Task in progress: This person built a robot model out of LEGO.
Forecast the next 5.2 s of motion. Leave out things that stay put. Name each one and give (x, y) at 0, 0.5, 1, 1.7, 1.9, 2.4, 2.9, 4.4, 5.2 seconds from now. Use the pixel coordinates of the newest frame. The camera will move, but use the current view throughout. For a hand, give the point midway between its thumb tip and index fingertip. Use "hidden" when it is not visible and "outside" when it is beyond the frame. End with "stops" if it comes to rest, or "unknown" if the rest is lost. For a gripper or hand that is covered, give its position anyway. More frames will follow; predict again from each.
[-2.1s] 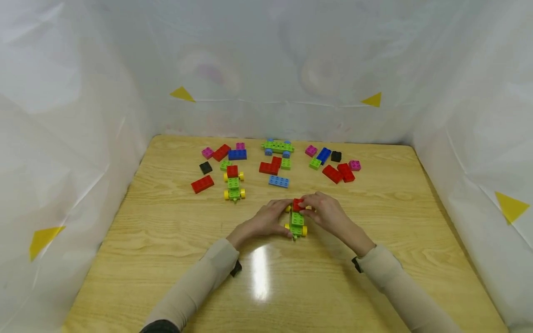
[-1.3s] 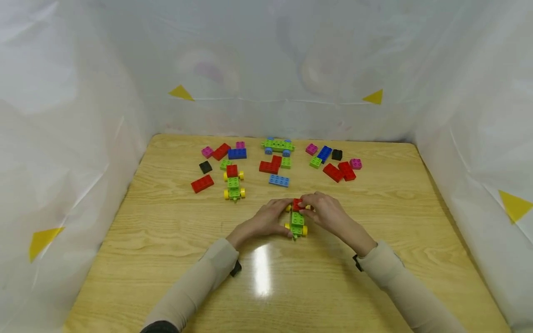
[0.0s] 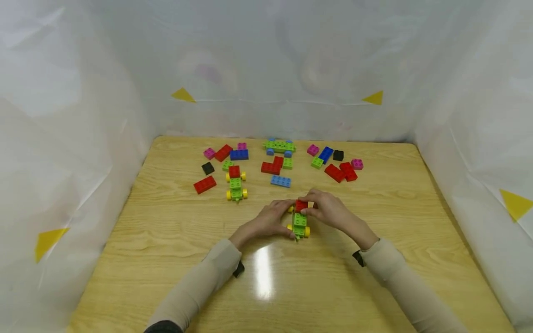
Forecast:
green toy car with yellow wheels and red brick: (300, 220) (300, 220) (300, 219) (305, 216) (309, 211) (310, 199) (314, 190) (317, 179) (316, 179)
right hand: (302, 206) (303, 207) (303, 206) (308, 204) (312, 199) (315, 187) (318, 178) (321, 166) (319, 163)

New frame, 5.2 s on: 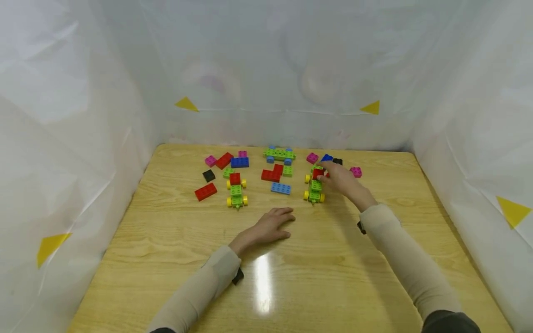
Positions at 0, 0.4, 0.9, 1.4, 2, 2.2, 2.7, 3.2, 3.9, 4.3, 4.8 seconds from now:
light blue flat brick: (281, 189) (281, 189) (280, 188) (280, 190) (278, 197) (277, 201) (275, 212) (274, 216) stops
left hand: (295, 226) (295, 226) (295, 225) (295, 225) (289, 216) (276, 203) (273, 208) (273, 216) stops
right hand: (318, 171) (288, 185) (285, 191) (286, 192) (286, 199) (285, 203) (284, 214) (282, 220) (282, 220) (282, 218) (329, 177)

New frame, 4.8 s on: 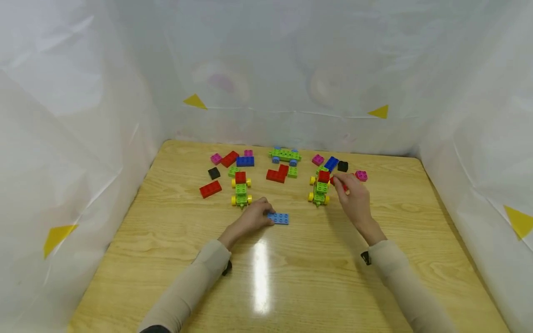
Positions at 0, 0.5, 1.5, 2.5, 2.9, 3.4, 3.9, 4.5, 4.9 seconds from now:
red flat rectangular brick: (339, 183) (339, 183) (344, 181) (299, 202) (288, 217) stops
right hand: (335, 179) (347, 182) (347, 180) (301, 204) (290, 218) (289, 217) stops

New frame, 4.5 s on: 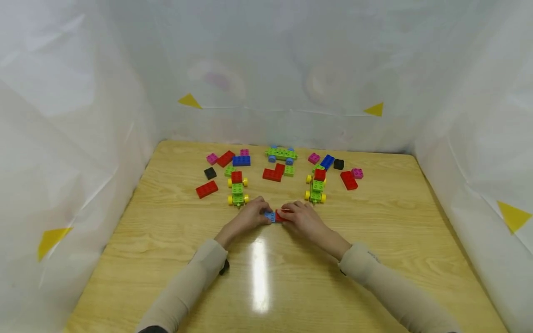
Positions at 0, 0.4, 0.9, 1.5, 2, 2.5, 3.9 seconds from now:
red flat rectangular brick: (207, 189) (207, 189) (207, 189) (207, 189) (209, 188) (212, 186) (267, 215)
left hand: (275, 218) (274, 218) (274, 217) (254, 198) (210, 189) (212, 185) (269, 215)

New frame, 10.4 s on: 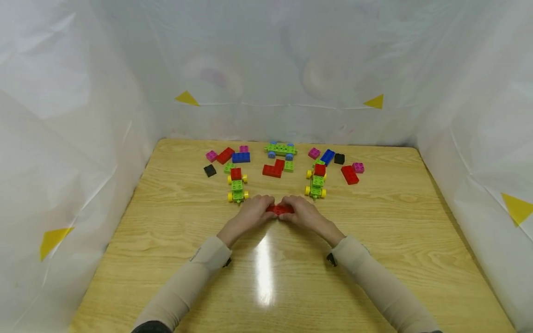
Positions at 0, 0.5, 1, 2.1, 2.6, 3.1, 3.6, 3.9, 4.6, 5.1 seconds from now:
right hand: (281, 214) (281, 214) (281, 214) (281, 212) (281, 212) (282, 212) (281, 212) (281, 212) (287, 181) (289, 170)

